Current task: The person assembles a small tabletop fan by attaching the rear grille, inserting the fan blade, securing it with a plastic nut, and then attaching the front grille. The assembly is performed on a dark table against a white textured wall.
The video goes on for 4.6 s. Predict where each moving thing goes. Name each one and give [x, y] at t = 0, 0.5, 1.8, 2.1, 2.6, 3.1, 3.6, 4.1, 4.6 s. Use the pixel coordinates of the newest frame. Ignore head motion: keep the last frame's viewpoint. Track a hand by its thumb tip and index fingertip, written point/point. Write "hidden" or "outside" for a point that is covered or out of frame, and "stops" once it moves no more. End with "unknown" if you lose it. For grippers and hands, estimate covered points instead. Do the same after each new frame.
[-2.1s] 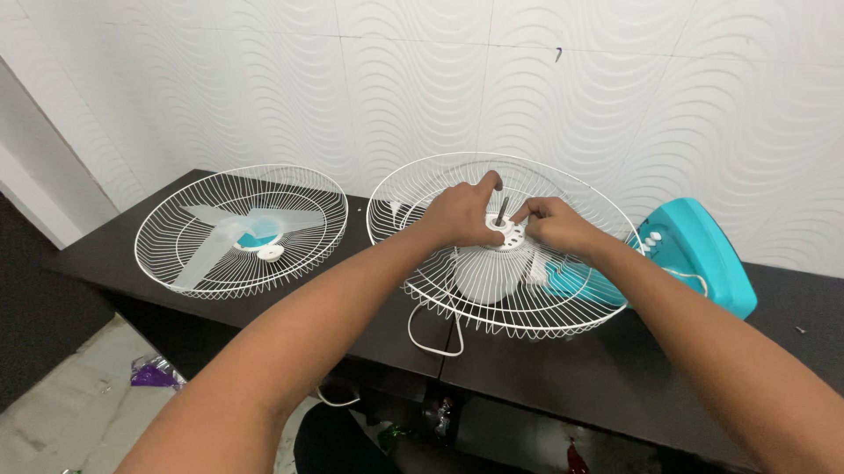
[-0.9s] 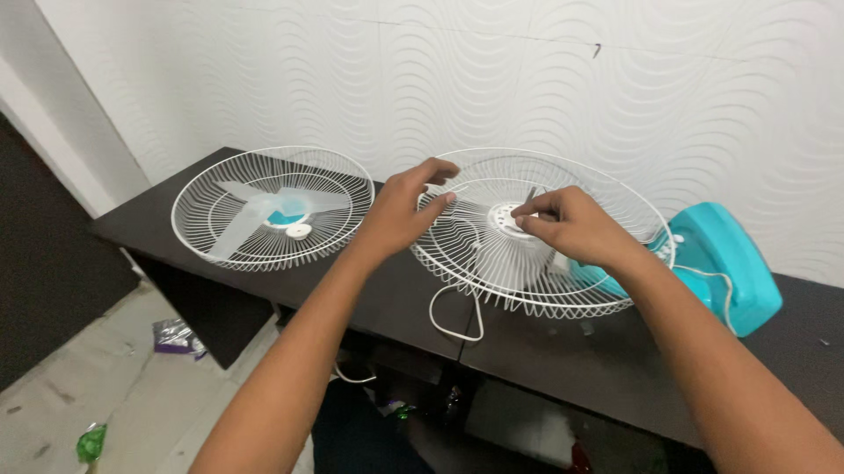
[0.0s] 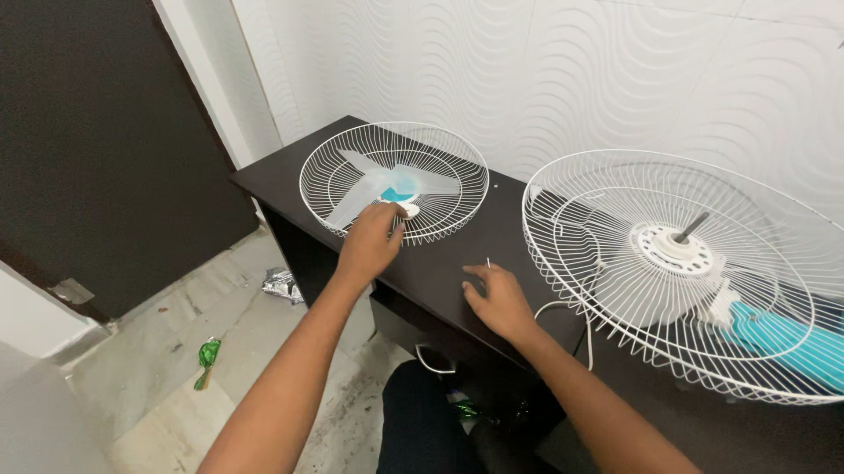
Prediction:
translucent three-blade fan propeller: [396, 182] [397, 185] [692, 230] [715, 222] [715, 206] [717, 203] [715, 206] [706, 209] [713, 203]
left hand: [402, 228]/[401, 216] [379, 215]/[348, 185] [635, 270]/[641, 186] [681, 251]/[663, 212] [691, 230]/[670, 197] [689, 224]/[670, 194] [687, 216]/[698, 174] [691, 377]/[692, 309] [667, 384]/[656, 328]
right hand: [464, 285]/[464, 267] [469, 287]/[469, 271] [780, 299]/[832, 228] [787, 295]/[800, 240] [800, 278]/[795, 239] [787, 269]/[788, 233] [798, 264]/[787, 235] [792, 274]/[778, 237] [811, 260]/[795, 230]

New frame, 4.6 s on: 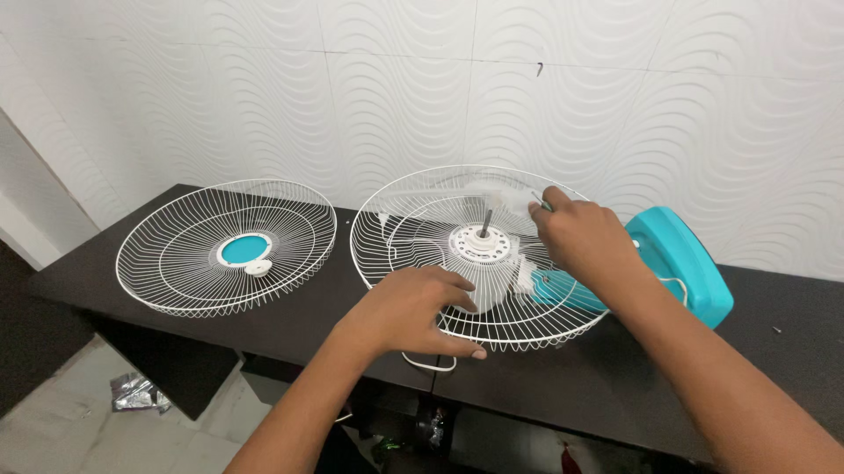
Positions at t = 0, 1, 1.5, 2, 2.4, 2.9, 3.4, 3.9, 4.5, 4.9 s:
translucent three-blade fan propeller: [489, 199] [487, 201] [484, 216] [488, 219] [489, 217] [484, 217] [492, 220] [494, 224] [488, 218] [485, 225]
small white plastic cap nut: [259, 266] [259, 266] [259, 266] [259, 266] [259, 266] [259, 266] [259, 266] [259, 266] [259, 266] [296, 247]
left hand: [476, 360]/[467, 314] [477, 356]/[462, 310] [477, 353]/[464, 305] [535, 370]/[516, 300] [525, 351]/[497, 322] [506, 268]/[491, 251] [509, 247]/[475, 216] [524, 251]/[486, 204] [476, 249]/[476, 167] [310, 214]/[302, 195]
right hand: [549, 226]/[535, 207] [541, 244]/[535, 230] [534, 259]/[535, 256] [529, 214]/[478, 192] [503, 222]/[492, 201] [497, 215]/[519, 211] [495, 216]/[492, 209] [491, 217]/[495, 209] stops

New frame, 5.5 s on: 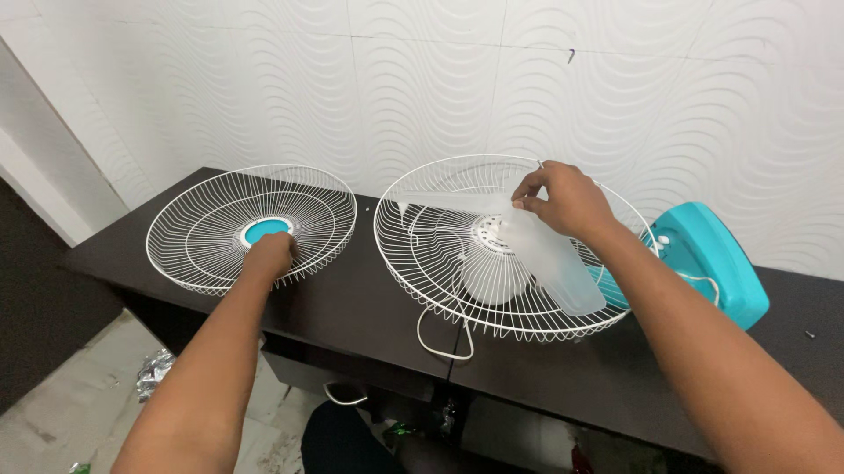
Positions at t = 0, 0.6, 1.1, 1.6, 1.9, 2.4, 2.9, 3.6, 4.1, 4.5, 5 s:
small white plastic cap nut: [391, 203] [463, 168] [529, 207] [540, 195] [534, 190] [515, 194] [514, 193] [508, 197] stops
left hand: [283, 257]/[298, 253] [456, 181]/[463, 151] [530, 213]/[516, 164] [522, 236]/[505, 200] [522, 238]/[511, 171] [519, 235]/[499, 134] [514, 236]/[501, 148] [508, 234]/[492, 191] [505, 238]/[494, 191] stops
right hand: [519, 207]/[520, 202] [507, 200]/[509, 161] [531, 217]/[530, 204] [547, 195]/[541, 203] [534, 184]/[537, 192] [518, 192]/[529, 192] [519, 194]/[517, 182] [514, 195]/[513, 190] [518, 199]/[507, 188] [516, 207]/[512, 191] [491, 195]/[527, 198]

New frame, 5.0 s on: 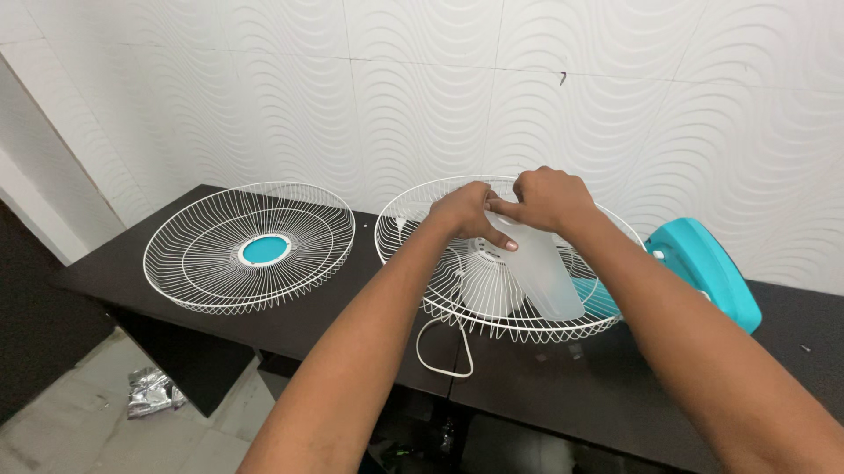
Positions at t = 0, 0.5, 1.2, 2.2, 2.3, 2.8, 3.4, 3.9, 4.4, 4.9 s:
right hand: [491, 208]/[527, 211] [518, 184]/[540, 219] [508, 217]/[522, 209] [510, 220]/[521, 208] [514, 218]/[504, 206] [514, 219]/[506, 203] [526, 209]/[521, 207] [533, 198]/[521, 204] [533, 185]/[520, 206] [527, 193]/[516, 211]

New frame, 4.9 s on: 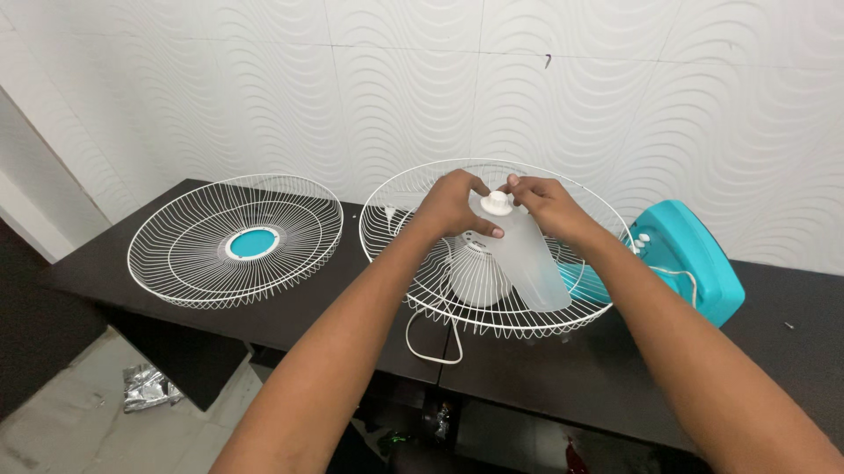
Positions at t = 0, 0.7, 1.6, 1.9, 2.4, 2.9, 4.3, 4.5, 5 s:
left hand: [497, 239]/[480, 197] [495, 238]/[473, 204] [498, 237]/[479, 164] [497, 237]/[478, 163] [497, 239]/[477, 165] [497, 238]/[478, 167] [497, 235]/[466, 213] stops
right hand: [511, 179]/[501, 197] [494, 201]/[508, 195] [495, 198]/[507, 192] [505, 203]/[491, 190] [497, 208]/[500, 194] [501, 207]/[495, 192] [491, 200]/[499, 191] stops

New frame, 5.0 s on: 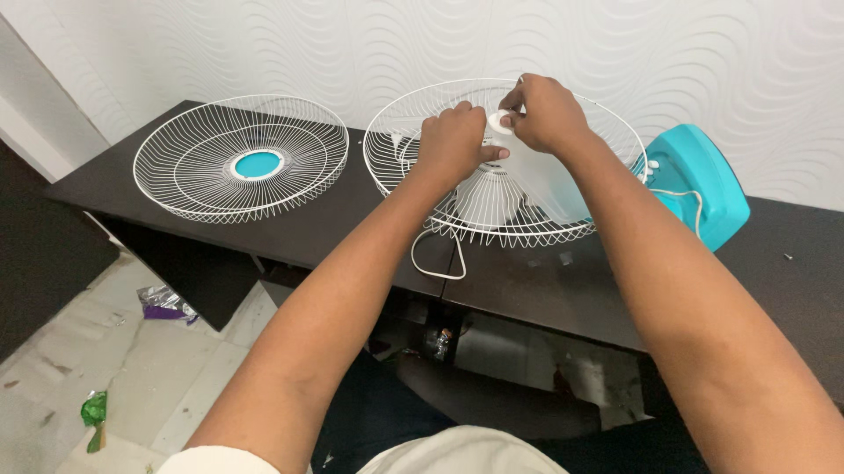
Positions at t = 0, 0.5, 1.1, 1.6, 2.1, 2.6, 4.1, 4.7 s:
white wire grille with teal center: [257, 165] [257, 165] [257, 165] [257, 165] [257, 165] [257, 165] [255, 157] outside
left hand: [506, 159]/[474, 134] [505, 159]/[476, 133] [502, 162]/[476, 133] [501, 163]/[474, 136] [502, 162]/[475, 135] [501, 164]/[475, 137] [287, 184]/[285, 173] [204, 12]/[211, 3]
right hand: [506, 123]/[512, 111] [506, 124]/[513, 112] [495, 130]/[523, 129] [494, 129]/[521, 127] [495, 129]/[516, 123] [497, 130]/[512, 119] [472, 134]/[477, 127] [477, 104]/[481, 104]

